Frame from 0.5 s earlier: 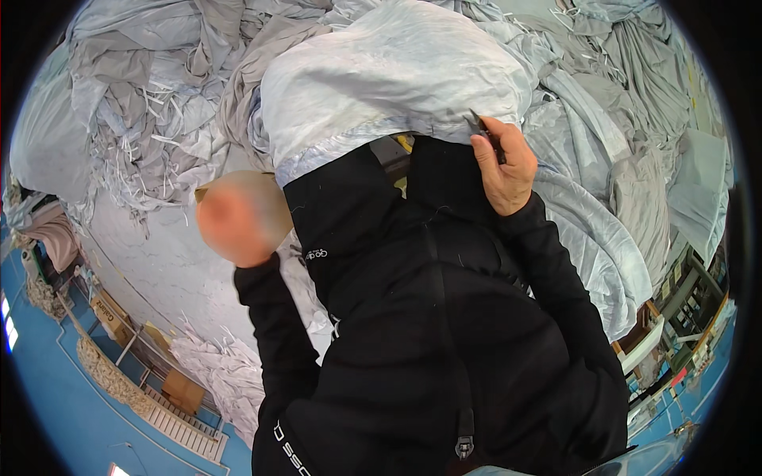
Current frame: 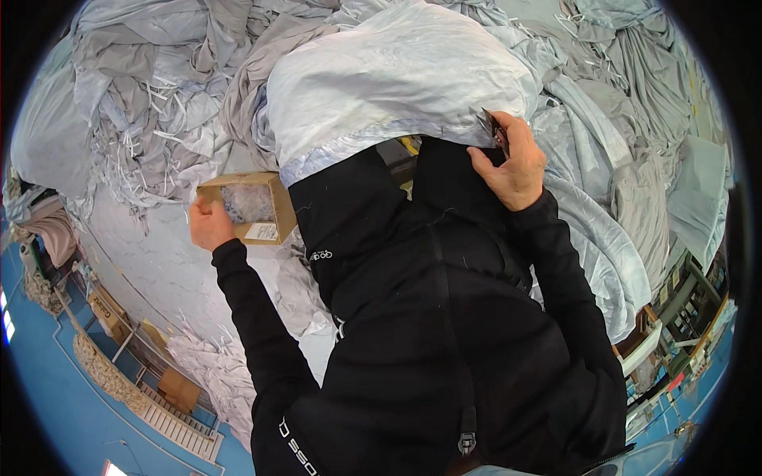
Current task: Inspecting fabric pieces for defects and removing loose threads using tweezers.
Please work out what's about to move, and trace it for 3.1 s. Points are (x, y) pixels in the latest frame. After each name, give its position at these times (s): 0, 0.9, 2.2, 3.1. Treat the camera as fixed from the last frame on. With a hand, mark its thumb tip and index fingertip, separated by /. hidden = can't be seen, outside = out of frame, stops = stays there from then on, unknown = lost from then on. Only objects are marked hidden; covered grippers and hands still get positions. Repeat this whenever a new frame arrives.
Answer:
small dark tweezer-style thread snips: (497, 132) (514, 134) (511, 137) (480, 150)
left hand: (218, 205)/(201, 199) (459, 123)/(456, 114) (447, 128)/(451, 135) (456, 150)/(459, 147)
right hand: (480, 147)/(494, 115) (499, 133)/(505, 132) (500, 137)/(505, 130) (467, 153)/(468, 154)

